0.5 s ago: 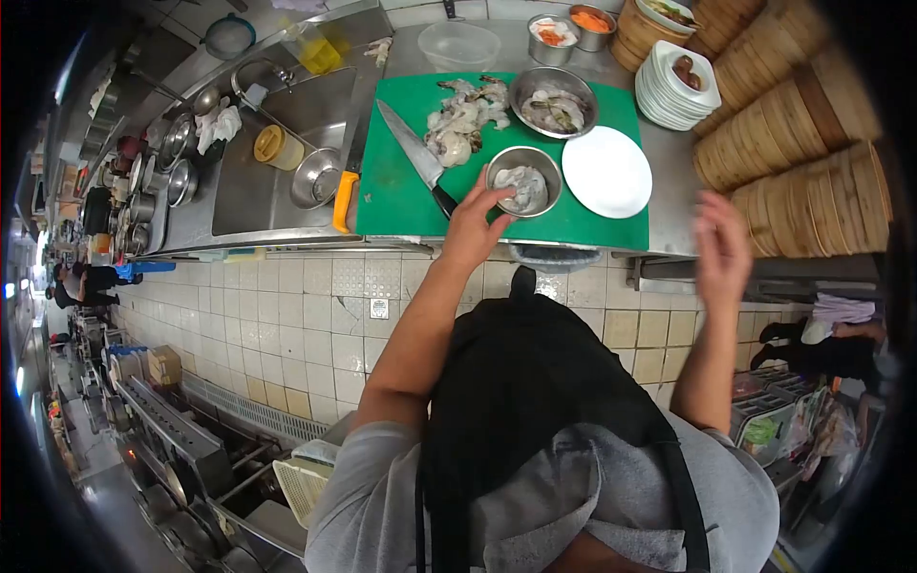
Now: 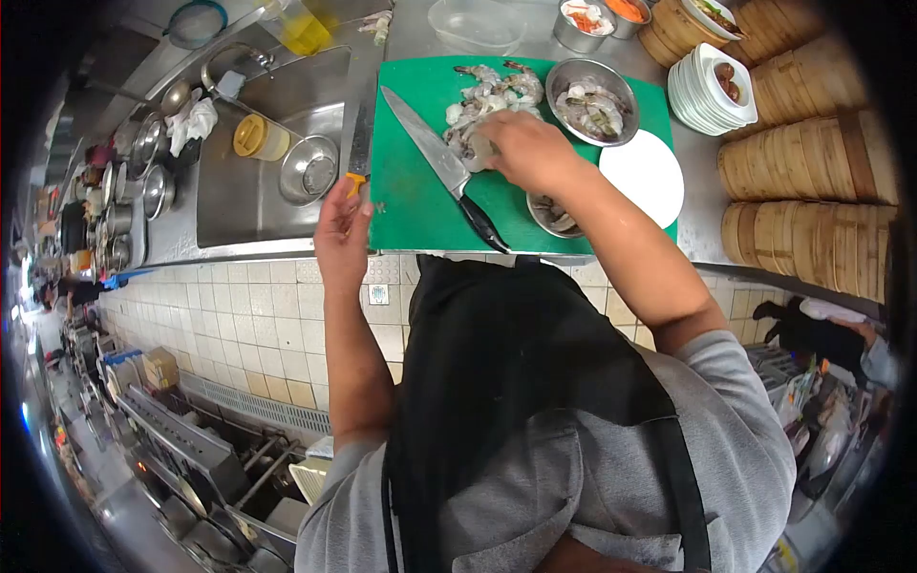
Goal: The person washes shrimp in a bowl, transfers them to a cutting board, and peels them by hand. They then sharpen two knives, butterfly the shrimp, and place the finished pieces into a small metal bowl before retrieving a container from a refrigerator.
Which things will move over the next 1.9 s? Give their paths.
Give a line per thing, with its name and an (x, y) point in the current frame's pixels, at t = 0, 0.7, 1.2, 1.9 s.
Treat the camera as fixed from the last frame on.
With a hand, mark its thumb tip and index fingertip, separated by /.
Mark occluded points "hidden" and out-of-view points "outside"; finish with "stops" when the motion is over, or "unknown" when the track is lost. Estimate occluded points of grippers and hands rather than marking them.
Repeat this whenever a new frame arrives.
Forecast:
bunch of raw shrimp shells: (473, 139) (488, 140) (462, 98) (294, 161)
left hand: (372, 206)/(350, 178) (308, 186)/(305, 166) (254, 166)/(260, 162) (252, 171)/(258, 167)
right hand: (497, 161)/(483, 129) (501, 135)/(489, 117) (417, 90)/(414, 68) (409, 115)/(431, 105)

